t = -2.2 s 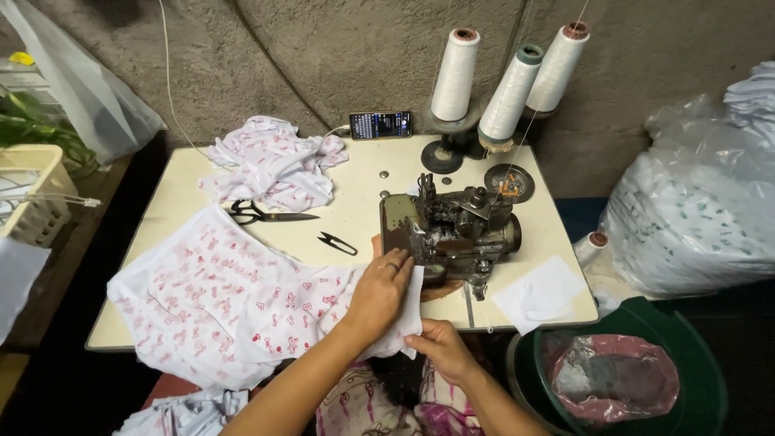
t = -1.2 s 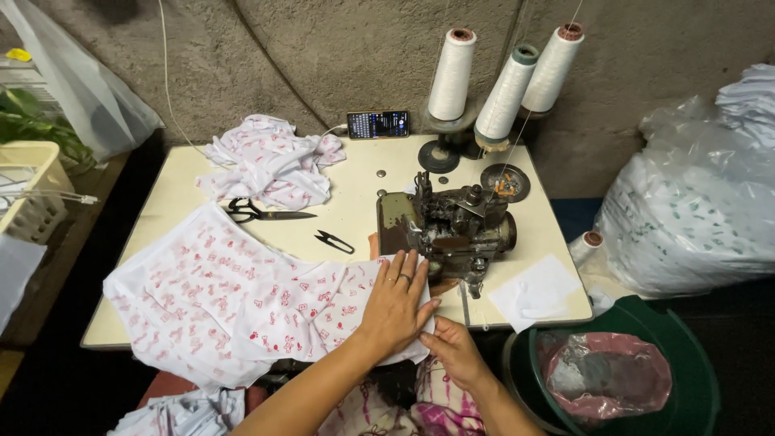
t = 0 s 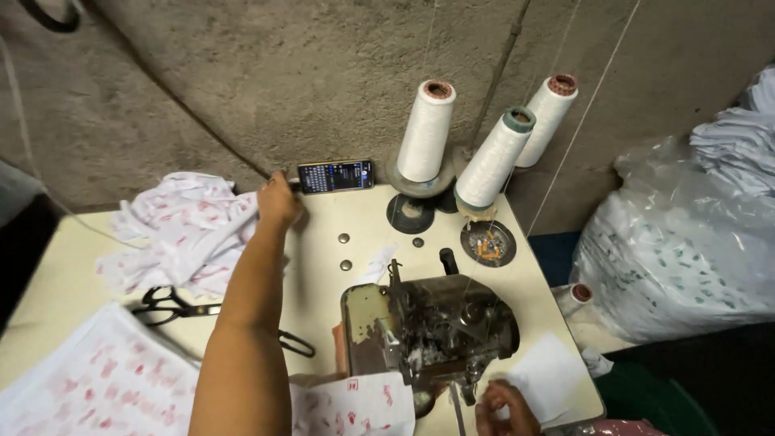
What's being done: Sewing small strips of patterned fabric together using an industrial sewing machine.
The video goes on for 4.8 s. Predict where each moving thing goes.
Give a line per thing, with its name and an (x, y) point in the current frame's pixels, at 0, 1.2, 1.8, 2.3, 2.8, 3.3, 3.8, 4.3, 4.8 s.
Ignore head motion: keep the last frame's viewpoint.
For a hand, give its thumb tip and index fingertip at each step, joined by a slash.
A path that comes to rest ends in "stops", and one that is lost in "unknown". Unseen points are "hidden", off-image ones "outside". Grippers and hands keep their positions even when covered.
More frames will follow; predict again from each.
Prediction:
black smartphone: (335, 177) (352, 206) (258, 260) (228, 272) (234, 265) (240, 263) (246, 258) (263, 252) (300, 223)
left hand: (296, 195)/(282, 175) (325, 202)/(334, 213) (229, 300)/(252, 317) (206, 318)/(240, 317) (211, 310)/(244, 305) (217, 307)/(250, 310) (224, 302)/(255, 297) (230, 294)/(257, 266) (259, 233)/(288, 237)
right hand: (483, 402)/(484, 389) (468, 408)/(478, 382) stops

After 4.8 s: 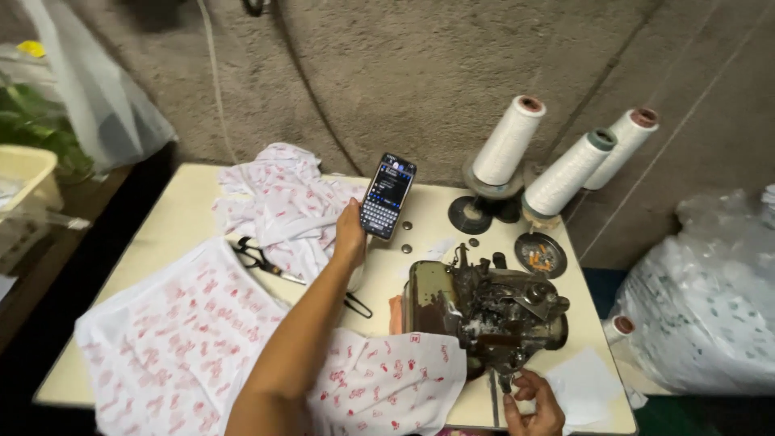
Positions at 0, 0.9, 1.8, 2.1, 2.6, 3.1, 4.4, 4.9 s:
black smartphone: (387, 196) (402, 208) (404, 221) stops
plain white fabric strip: (580, 388) (580, 388) (566, 393) (561, 390) (591, 400) outside outside outside
left hand: (350, 199)/(371, 208) (376, 205)/(376, 213) outside/(555, 418) outside/(547, 414) outside/(568, 415) (506, 414)/(506, 408) outside (442, 410)/(403, 394)
right hand: (509, 393)/(522, 370) (512, 400)/(522, 378) (588, 390)/(591, 384) (585, 393)/(587, 391) (634, 383)/(635, 378) (592, 417)/(602, 382) outside/(503, 429) outside

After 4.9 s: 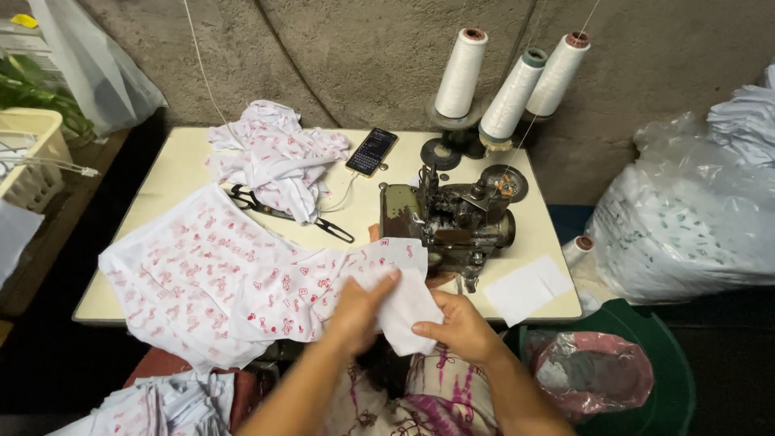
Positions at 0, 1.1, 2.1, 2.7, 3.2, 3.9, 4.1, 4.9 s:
red-patterned white fabric piece: (325, 291) (325, 291) (325, 291) (335, 291) (331, 293) (335, 286) (334, 283) (336, 278)
plain white fabric strip: (406, 311) (420, 295) (416, 309) (423, 312) (422, 294) (425, 271) (422, 258) (419, 233)
left hand: (398, 271)/(374, 277) (400, 243)/(401, 234) (414, 253)/(411, 240) (446, 286)/(435, 251) (416, 294)/(430, 266) (431, 292)/(433, 269) (424, 275)/(433, 258) (423, 276)/(432, 265)
right hand: (412, 328)/(406, 305) (438, 351)/(438, 356) (415, 370)/(418, 350) (423, 358)/(420, 352) (421, 337)/(418, 330) (440, 281)/(432, 268) (439, 285)/(431, 276) (441, 271)/(431, 264)

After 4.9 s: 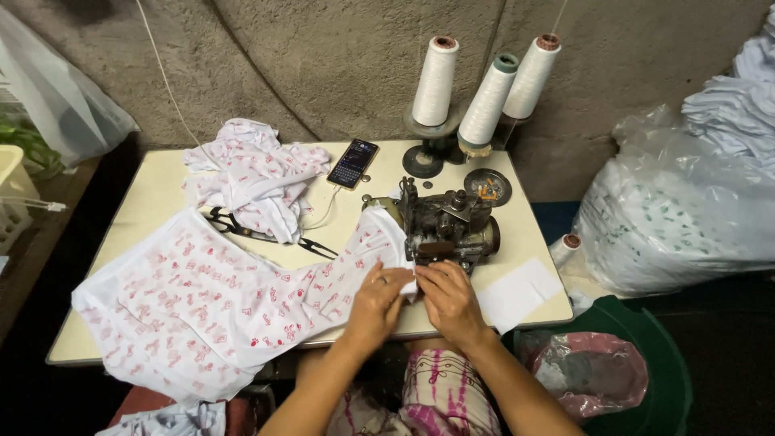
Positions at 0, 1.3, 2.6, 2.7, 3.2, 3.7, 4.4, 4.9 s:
red-patterned white fabric piece: (317, 299) (313, 289) (297, 307) (300, 307) (302, 313) (312, 332) (404, 325) (356, 336)
plain white fabric strip: (398, 248) (382, 228) (371, 341) (356, 361) (354, 393) (388, 364) (403, 275) (405, 297)
left hand: (406, 292)/(415, 280) (406, 267)/(403, 267) (272, 281)/(253, 276) (261, 284)/(259, 285) (260, 275)/(263, 278) (386, 345)/(384, 344) (380, 307)/(381, 310) (426, 346)/(387, 315)
right hand: (425, 285)/(414, 278) (449, 344)/(437, 307) (367, 355)/(366, 349) (350, 381)/(345, 369) (363, 427)/(348, 403) (380, 349)/(365, 309) (418, 275)/(410, 268) (414, 294)/(410, 287)

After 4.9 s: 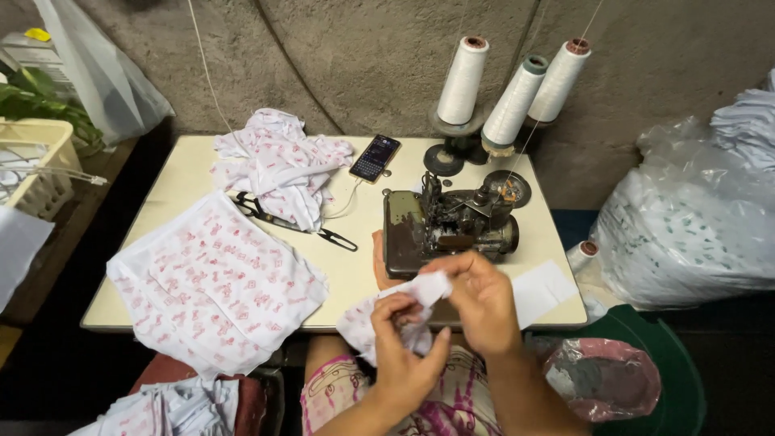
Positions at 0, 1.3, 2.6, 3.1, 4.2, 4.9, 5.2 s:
black smartphone: (375, 157) (375, 157) (375, 157) (377, 157) (385, 154) (394, 131) (394, 129)
red-patterned white fabric piece: (378, 317) (344, 281) (344, 301) (359, 309) stops
plain white fabric strip: (421, 288) (298, 243) (289, 271) stops
left hand: (444, 331)/(409, 299) (315, 213)/(319, 200) (408, 249)/(409, 232) (379, 187)/(349, 161) (380, 188)/(357, 164) (389, 171)/(362, 156) (389, 169)/(361, 154)
right hand: (437, 280)/(433, 273) (446, 325)/(439, 336) (420, 335)/(421, 330) (436, 311)/(441, 297) (437, 318)/(441, 304) stops

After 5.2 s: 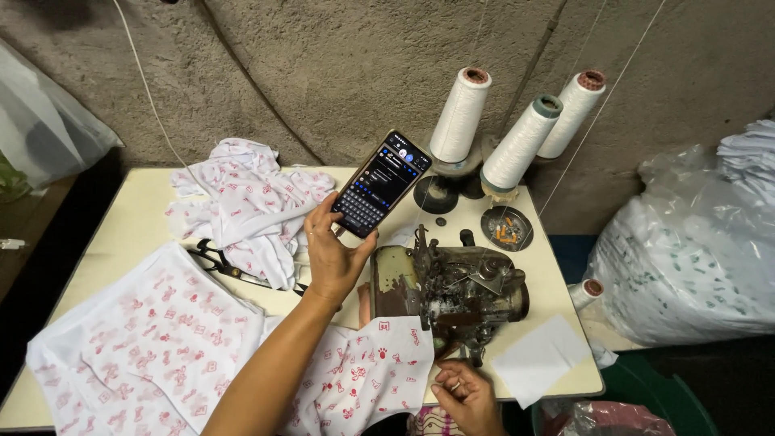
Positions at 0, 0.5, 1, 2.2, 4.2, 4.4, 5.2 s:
black smartphone: (380, 184) (381, 164) (378, 157) (376, 128) (383, 156) stops
left hand: (376, 231)/(341, 217) (374, 212)/(335, 193) (370, 207)/(330, 185) (358, 167)/(344, 137) (372, 181)/(350, 158) (391, 181)/(382, 155) (414, 183)/(410, 157)
right hand: (435, 388)/(437, 370) (436, 387)/(438, 369) (437, 385)/(439, 368) (437, 384)/(441, 368) (442, 393)/(438, 389) (436, 404)/(435, 383) unknown

